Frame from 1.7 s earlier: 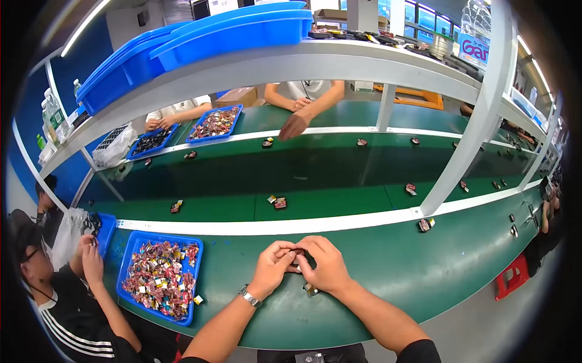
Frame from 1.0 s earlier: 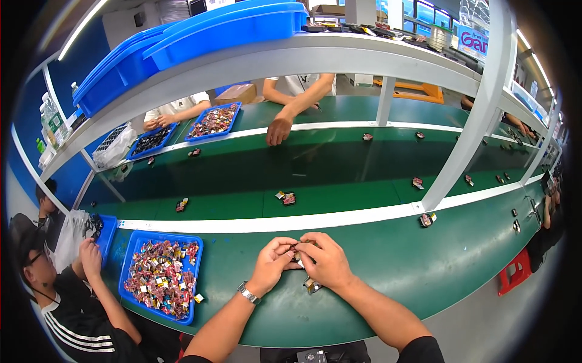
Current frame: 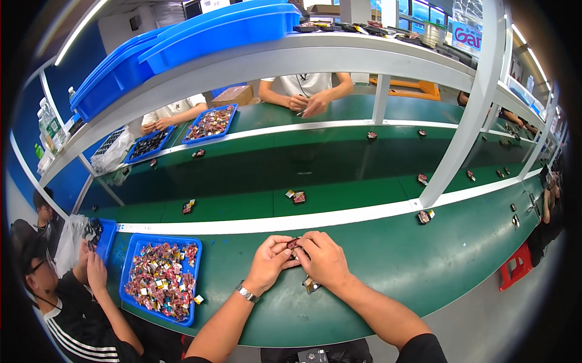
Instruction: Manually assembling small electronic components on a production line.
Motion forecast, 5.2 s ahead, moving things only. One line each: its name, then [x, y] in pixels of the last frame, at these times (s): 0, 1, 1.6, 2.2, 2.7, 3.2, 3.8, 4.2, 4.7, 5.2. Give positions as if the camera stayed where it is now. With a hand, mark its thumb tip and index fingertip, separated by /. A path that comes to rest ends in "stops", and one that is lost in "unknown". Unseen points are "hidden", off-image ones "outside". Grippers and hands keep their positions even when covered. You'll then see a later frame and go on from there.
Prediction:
small black electronic module with red circuit board: [294, 247] [300, 247] [283, 249] [279, 248] [332, 201] [363, 190] stops
small black electronic module with red circuit board: [298, 197] [298, 197] [298, 197] [298, 197] [298, 197] [321, 194] [267, 287] [273, 275] [281, 268] [285, 265]
left hand: [289, 250]/[291, 240] [292, 251]/[293, 241] [287, 249]/[288, 239] [284, 250]/[284, 242] [282, 246]/[281, 234] [287, 250]/[291, 245] [287, 246]/[300, 256] [283, 248]/[299, 250] [290, 250]/[300, 244] [290, 251]/[299, 242]
right hand: [300, 250]/[300, 244] [299, 254]/[299, 249] [294, 257]/[293, 243] [293, 259]/[290, 247] [343, 200]/[345, 190] [332, 198]/[345, 188] [304, 267]/[304, 253] [301, 263]/[294, 251] [305, 261]/[298, 255] [303, 261]/[300, 256]

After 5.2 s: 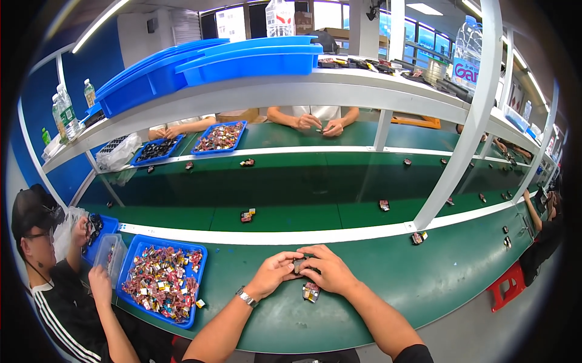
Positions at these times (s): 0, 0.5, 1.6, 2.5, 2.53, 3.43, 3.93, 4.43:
small black electronic module with red circuit board: [299, 266] [300, 266] [304, 265] [305, 262] [304, 262] [288, 260] stops

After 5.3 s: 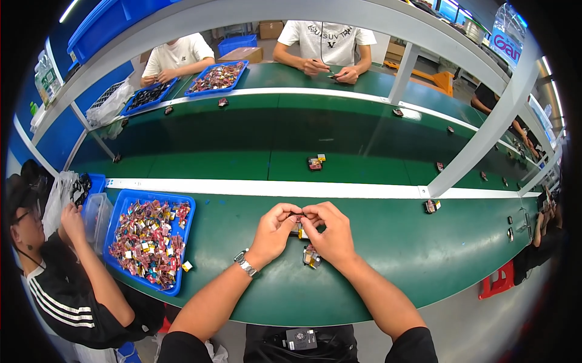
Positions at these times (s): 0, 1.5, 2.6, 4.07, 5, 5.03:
small black electronic module with red circuit board: [300, 220] [363, 160] [409, 168] stops
small black electronic module with red circuit board: [315, 163] [315, 163] [297, 224] [302, 221] stops
left hand: [295, 217]/[300, 212] [294, 219]/[299, 215] [290, 214]/[302, 208] [299, 229]/[304, 209] [290, 220]/[298, 210] [290, 220]/[298, 210]
right hand: [305, 218]/[306, 211] [364, 160]/[372, 158] [305, 235]/[306, 225] [305, 228]/[307, 223] [300, 228]/[298, 221] [300, 228]/[299, 221]

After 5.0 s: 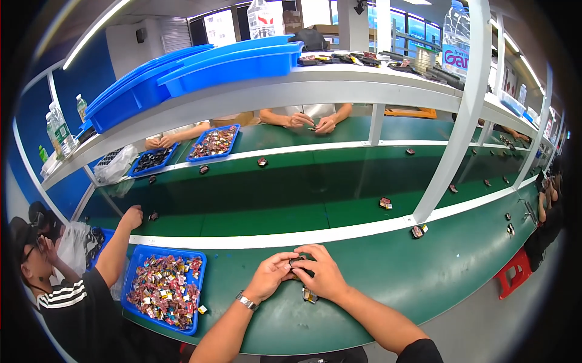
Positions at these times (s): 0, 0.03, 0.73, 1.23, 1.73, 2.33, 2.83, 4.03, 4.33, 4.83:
small black electronic module with red circuit board: [297, 263] [297, 263] [292, 262] [289, 260] [291, 261] [288, 263] [285, 263] [287, 261] [317, 220] [315, 221]
left hand: [289, 264]/[296, 255] [289, 264]/[295, 256] [286, 263]/[292, 254] [285, 261]/[290, 252] [287, 260]/[294, 250] [291, 261]/[298, 252] [292, 261]/[298, 254] [293, 264]/[294, 253] [285, 259]/[285, 248] [290, 262]/[295, 258]
right hand: [298, 270]/[295, 264] [297, 270]/[295, 264] [296, 269]/[293, 263] [296, 271]/[291, 263] [300, 263]/[298, 259] [301, 264]/[301, 261] [300, 264]/[299, 261] [298, 260]/[299, 253] [330, 215]/[330, 213] [324, 261]/[329, 260]

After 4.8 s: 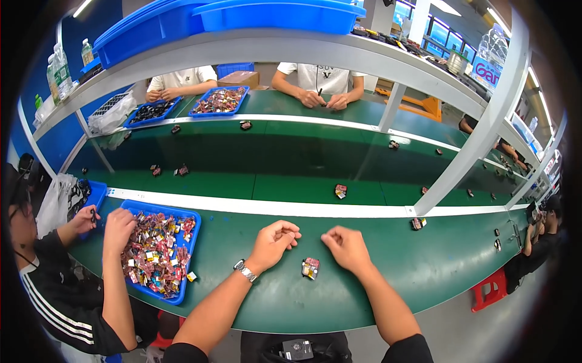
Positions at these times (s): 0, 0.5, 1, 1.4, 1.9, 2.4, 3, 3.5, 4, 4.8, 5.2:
small black electronic module with red circuit board: [310, 269] [303, 272] [303, 240] [303, 242] [304, 245] [305, 246] [304, 238] stops
right hand: [326, 238]/[330, 237] [308, 264]/[310, 258] [309, 237]/[307, 230] [312, 245]/[312, 240] [307, 246]/[304, 242] [306, 246]/[305, 244] [303, 244]/[302, 238] [300, 245]/[298, 237] [301, 243]/[299, 235] [308, 236]/[307, 230] [304, 239]/[304, 232]

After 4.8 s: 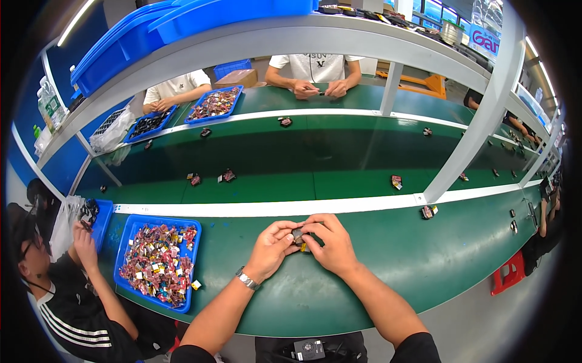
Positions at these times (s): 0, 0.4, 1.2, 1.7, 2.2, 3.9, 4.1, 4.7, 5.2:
small black electronic module with red circuit board: [299, 237] [298, 237] [294, 239] [299, 237] [299, 237] [324, 187] [328, 173] [340, 174] [340, 174]
small black electronic module with red circuit board: [227, 176] [227, 176] [227, 176] [227, 176] [227, 176] [227, 176] [227, 176] [277, 193] [349, 307]
left hand: [291, 235]/[295, 225] [291, 235]/[295, 225] [293, 236]/[297, 226] [292, 236]/[296, 226] [291, 236]/[294, 226] [282, 224]/[283, 212] [278, 222]/[281, 217] [272, 224]/[275, 221] [285, 224]/[292, 230]
right hand: [308, 236]/[305, 230] [304, 240]/[303, 232] [304, 238]/[303, 234] [310, 239]/[305, 233] [308, 239]/[305, 235] [323, 188]/[326, 180] [325, 177]/[333, 166] [287, 188]/[295, 172] [326, 254]/[323, 226]

